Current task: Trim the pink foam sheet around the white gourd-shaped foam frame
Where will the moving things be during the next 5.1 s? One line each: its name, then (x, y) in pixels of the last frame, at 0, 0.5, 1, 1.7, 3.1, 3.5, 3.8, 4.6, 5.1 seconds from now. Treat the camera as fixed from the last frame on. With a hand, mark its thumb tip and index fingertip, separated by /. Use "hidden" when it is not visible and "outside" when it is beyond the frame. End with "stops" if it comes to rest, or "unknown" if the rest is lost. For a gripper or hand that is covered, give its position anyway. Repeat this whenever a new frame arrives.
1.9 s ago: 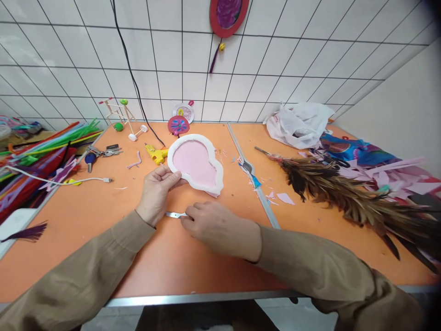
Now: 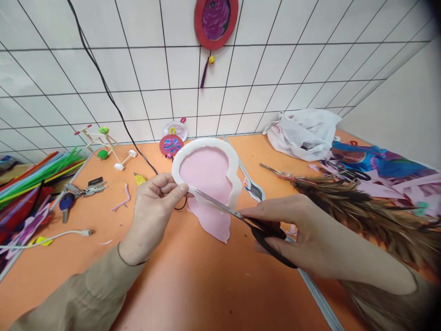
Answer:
white gourd-shaped foam frame with pink sheet: (207, 173) (208, 175) (209, 175) (211, 177) (211, 177) (211, 177) (212, 178) (214, 181) (214, 181)
right hand: (261, 233)/(250, 246) (256, 233)/(259, 247) (252, 231)/(248, 240) (257, 231)/(245, 241) (262, 234)/(257, 244) (263, 236)/(266, 246) (260, 238)/(255, 246) (259, 238)/(242, 242) (258, 236)/(243, 242)

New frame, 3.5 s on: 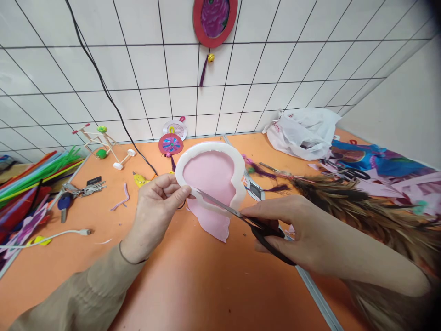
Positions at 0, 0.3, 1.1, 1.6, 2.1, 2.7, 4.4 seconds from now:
right hand: (262, 236)/(265, 245) (258, 237)/(253, 245) (258, 237)/(241, 241) (257, 235)/(242, 241) (250, 234)/(240, 238) (250, 234)/(246, 242) (255, 232)/(245, 241)

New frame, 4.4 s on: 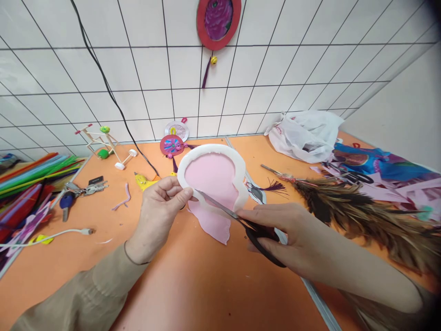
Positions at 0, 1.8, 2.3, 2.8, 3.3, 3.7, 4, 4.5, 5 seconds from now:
black-handled scissors: (242, 221) (245, 225) (249, 222) (249, 223) (251, 223) (251, 224) (249, 223) (247, 222) (246, 221)
right hand: (256, 235)/(246, 244) (262, 238)/(244, 241) (267, 236)/(257, 246) (267, 238)/(254, 244) (267, 241)/(262, 250) (268, 239)/(248, 244) (269, 240)/(249, 245) (266, 236)/(249, 244) (264, 236)/(243, 239)

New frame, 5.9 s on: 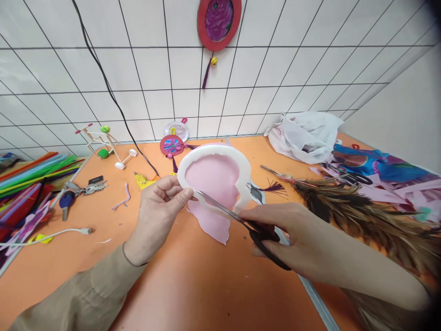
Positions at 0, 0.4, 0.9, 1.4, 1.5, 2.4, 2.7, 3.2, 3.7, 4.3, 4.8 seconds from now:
white gourd-shaped foam frame with pink sheet: (214, 179) (214, 179) (212, 178) (211, 176) (206, 172) (226, 221) (221, 220) (225, 225) (228, 236) (219, 229) (219, 229)
black-handled scissors: (244, 222) (242, 222) (240, 220) (243, 220) (245, 224) (208, 294) (205, 283) (204, 296) (200, 294) (194, 310) outside
left hand: (196, 187)/(195, 185) (198, 187)/(195, 184) (196, 187)/(195, 186) (194, 185)/(192, 184) (191, 181)/(188, 179) (207, 227)/(203, 220) (205, 226)/(201, 220) (212, 238)/(203, 227) (217, 259)/(202, 238) (208, 246)/(197, 238) (207, 247)/(197, 233)
right hand: (255, 238)/(242, 240) (253, 236)/(243, 245) (251, 234)/(238, 238) (254, 233)/(249, 242) (257, 239)/(245, 244) (225, 298)/(221, 294) (215, 296)/(214, 285) (211, 302)/(211, 294) (208, 297)/(200, 291) (204, 314)/(197, 295) (254, 211)/(230, 200)

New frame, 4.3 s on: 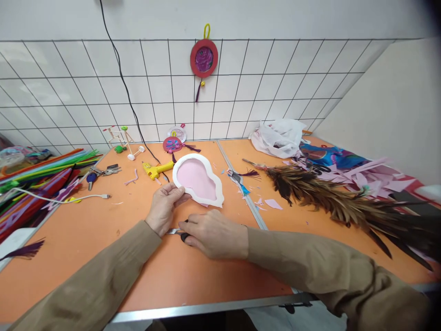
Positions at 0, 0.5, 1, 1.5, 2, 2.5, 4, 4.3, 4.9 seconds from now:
white gourd-shaped foam frame with pink sheet: (198, 180) (198, 179) (198, 180) (198, 180) (198, 182) (199, 183) (207, 192) stops
left hand: (190, 186)/(185, 188) (189, 185)/(185, 185) (190, 184)/(187, 184) (190, 185)/(186, 185) (191, 187)/(186, 186) (191, 188)/(187, 187) (193, 189)/(190, 191) stops
right hand: (187, 238)/(185, 232) (212, 156)/(205, 160) (207, 169)/(205, 167) (209, 164)/(208, 167) (206, 166)/(207, 168) (206, 167)/(208, 170) (210, 169)/(212, 175) stops

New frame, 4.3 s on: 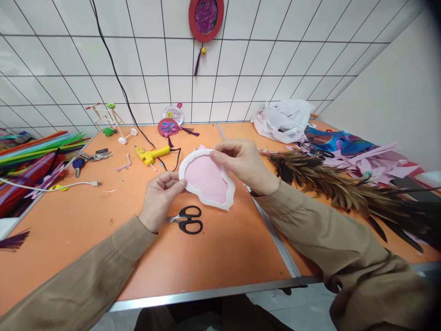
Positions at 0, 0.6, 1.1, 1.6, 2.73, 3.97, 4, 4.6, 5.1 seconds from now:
white gourd-shaped foam frame with pink sheet: (207, 178) (207, 181) (193, 168) (192, 166) (182, 165) (182, 169) stops
black-handled scissors: (183, 220) (183, 220) (183, 220) (178, 223) (207, 208) (214, 201) stops
left hand: (193, 178)/(188, 181) (194, 179)/(191, 182) (181, 171)/(176, 176) (176, 170)/(173, 172) (168, 168)/(164, 170) (167, 171)/(165, 174) stops
right hand: (210, 154)/(213, 160) (209, 156)/(210, 162) (206, 175)/(198, 175) (193, 226)/(185, 227) (205, 228)/(200, 213) (212, 214)/(211, 213) (212, 214)/(211, 213) (212, 215)/(212, 214) (214, 214)/(219, 216)

